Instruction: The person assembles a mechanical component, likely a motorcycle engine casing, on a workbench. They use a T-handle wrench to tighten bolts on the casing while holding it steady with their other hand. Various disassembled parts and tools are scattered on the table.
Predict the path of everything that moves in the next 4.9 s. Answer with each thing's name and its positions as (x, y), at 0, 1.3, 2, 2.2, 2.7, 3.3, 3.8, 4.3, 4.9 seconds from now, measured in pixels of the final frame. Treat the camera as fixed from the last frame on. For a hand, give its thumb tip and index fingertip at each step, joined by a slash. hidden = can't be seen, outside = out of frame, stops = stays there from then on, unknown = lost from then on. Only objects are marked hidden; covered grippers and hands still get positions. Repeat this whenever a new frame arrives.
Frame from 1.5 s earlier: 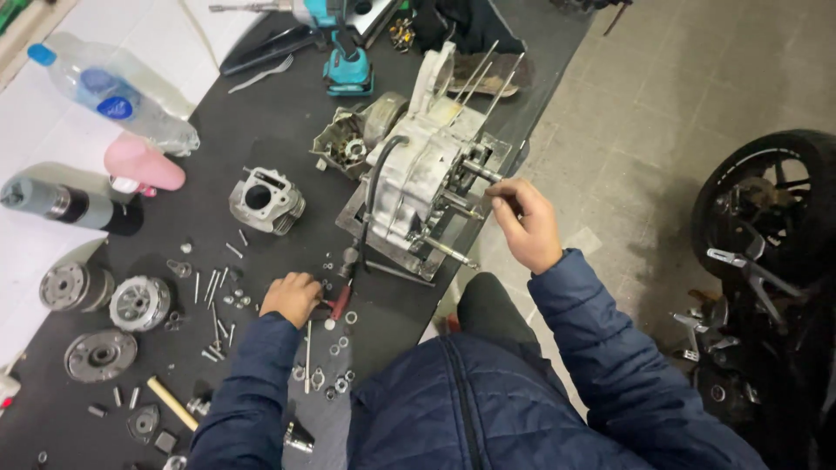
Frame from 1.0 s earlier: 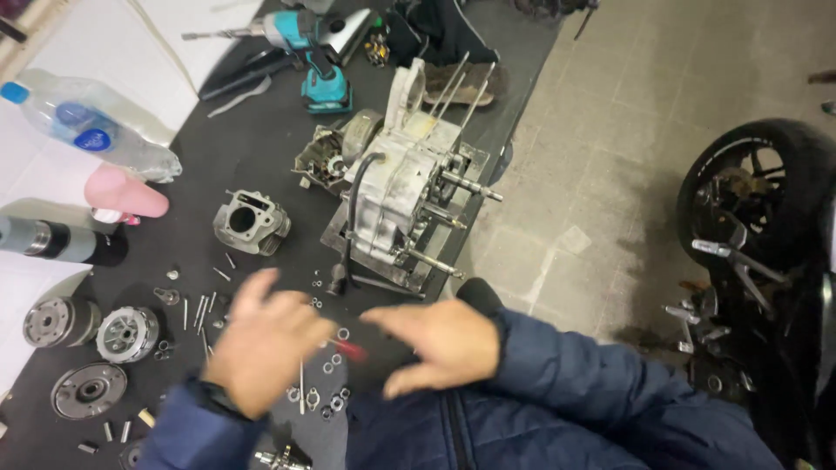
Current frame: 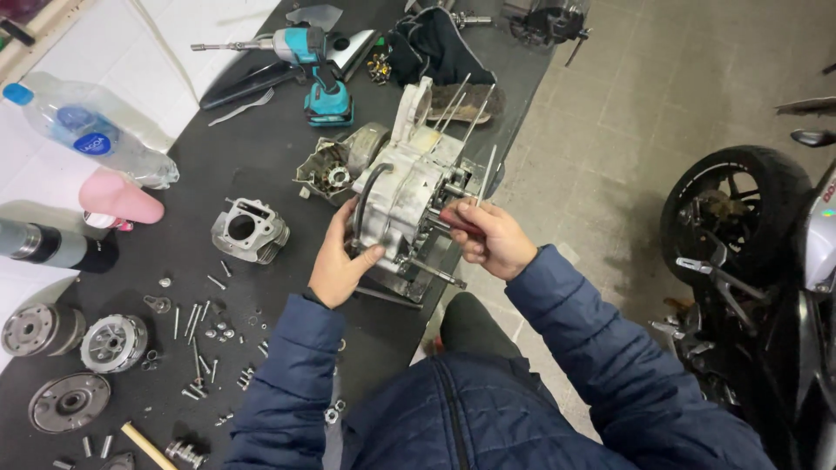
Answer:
red T-handle wrench: (478, 202) (386, 355) (312, 366) stops
left hand: (383, 248)/(354, 197) (327, 204)/(345, 193) (348, 194)/(353, 206) (346, 192)/(355, 204) (347, 191)/(354, 204) (334, 197)/(349, 208) (340, 202)/(349, 208) (344, 208)/(352, 200) (349, 202)/(351, 206)
right hand: (465, 204)/(450, 214) (403, 374)/(404, 360) (439, 223)/(446, 236) (441, 218)/(440, 242) (437, 224)/(442, 227) (447, 214)/(443, 211) (438, 232)/(442, 215) (465, 210)/(451, 231) (473, 219)/(457, 240)

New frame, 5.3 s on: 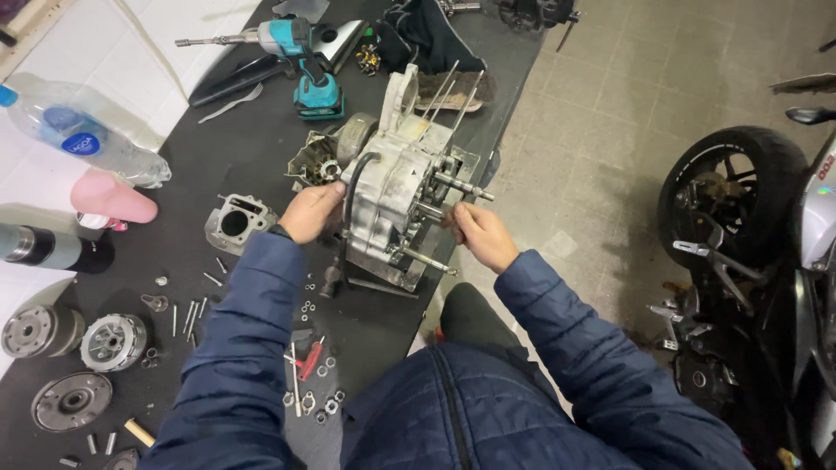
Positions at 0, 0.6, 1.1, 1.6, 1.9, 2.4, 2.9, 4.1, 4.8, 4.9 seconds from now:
left hand: (336, 188)/(340, 208) (340, 199)/(343, 203) (335, 195)/(337, 199) (337, 193)/(349, 193) (327, 189)/(335, 191) (338, 199)/(345, 192) (336, 190)/(344, 190) (235, 301)/(241, 286) (234, 401)/(230, 391) (274, 397)/(270, 389)
right hand: (458, 206)/(446, 226) (497, 259)/(486, 274) (491, 280)/(486, 288) (491, 281)/(487, 287) (500, 282)/(498, 288) (444, 279)/(453, 269) (463, 246)/(454, 280) (420, 214)/(431, 216) (439, 202)/(441, 231) (457, 218)/(458, 247)

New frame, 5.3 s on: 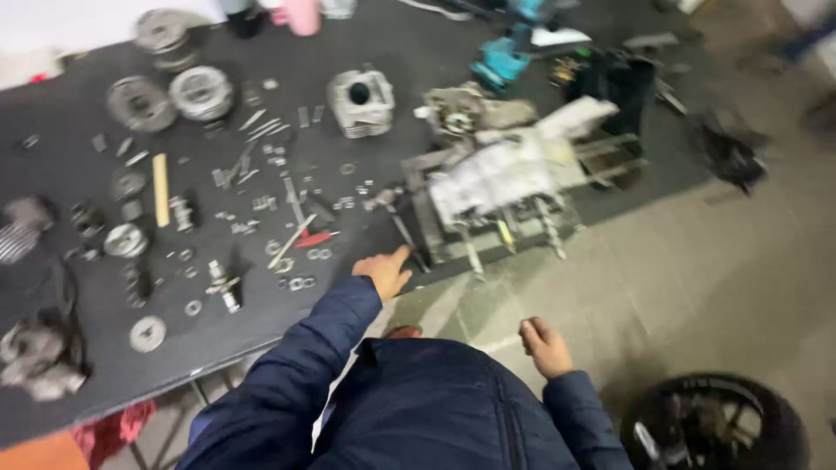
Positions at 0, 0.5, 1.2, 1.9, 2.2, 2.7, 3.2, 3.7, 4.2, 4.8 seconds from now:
red T-handle wrench: (303, 228) (303, 228) (303, 228) (303, 228) (303, 228) (303, 228) (303, 228) (340, 213) (380, 220) (593, 253)
left hand: (410, 274)/(411, 252) (444, 245)/(441, 230) (416, 236)/(410, 244) (415, 221)/(408, 246) (405, 229)/(397, 249) (387, 247)/(385, 263) (395, 234)/(393, 248) (341, 223)/(335, 216) (351, 256)/(349, 230) (520, 202)/(540, 109)
right hand: (525, 325)/(521, 335) (551, 391)/(547, 400) (560, 384)/(555, 391) (545, 384)/(541, 389) (532, 399)/(529, 405) (535, 387)/(536, 394) (537, 378)/(538, 381) (516, 354)/(517, 363) (425, 300)/(421, 286) (554, 236)/(566, 221)

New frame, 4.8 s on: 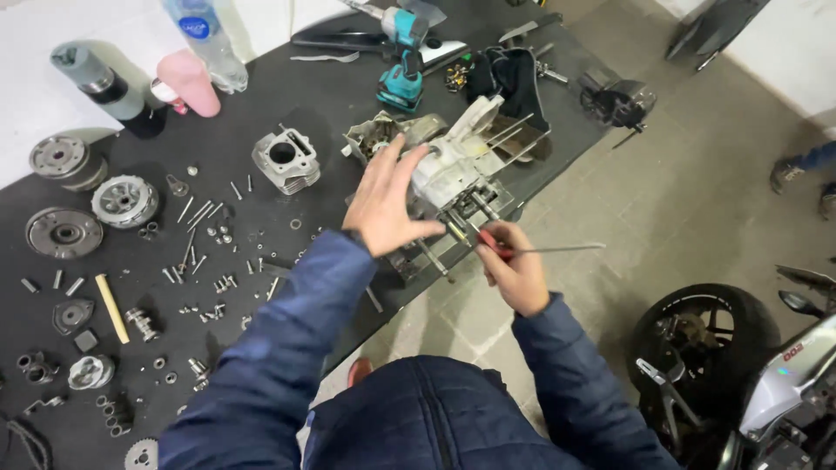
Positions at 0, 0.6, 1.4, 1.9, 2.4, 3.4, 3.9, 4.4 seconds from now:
red T-handle wrench: (520, 251) (461, 253) (463, 220) hidden hidden (454, 267) (457, 266) (465, 255)
left hand: (438, 232)/(421, 152) (443, 211)/(442, 162) (441, 216)/(440, 163) (473, 226)/(479, 185) (479, 223)/(466, 191) (468, 207)/(480, 187) (473, 205)/(483, 185) (475, 206)/(484, 186)
right hand: (480, 250)/(485, 233) (462, 220)/(465, 201) (463, 212)/(470, 206) (461, 219)/(465, 196) (460, 216)/(459, 198) (467, 223)/(477, 210) (468, 220)/(480, 202) (466, 221)/(477, 199)

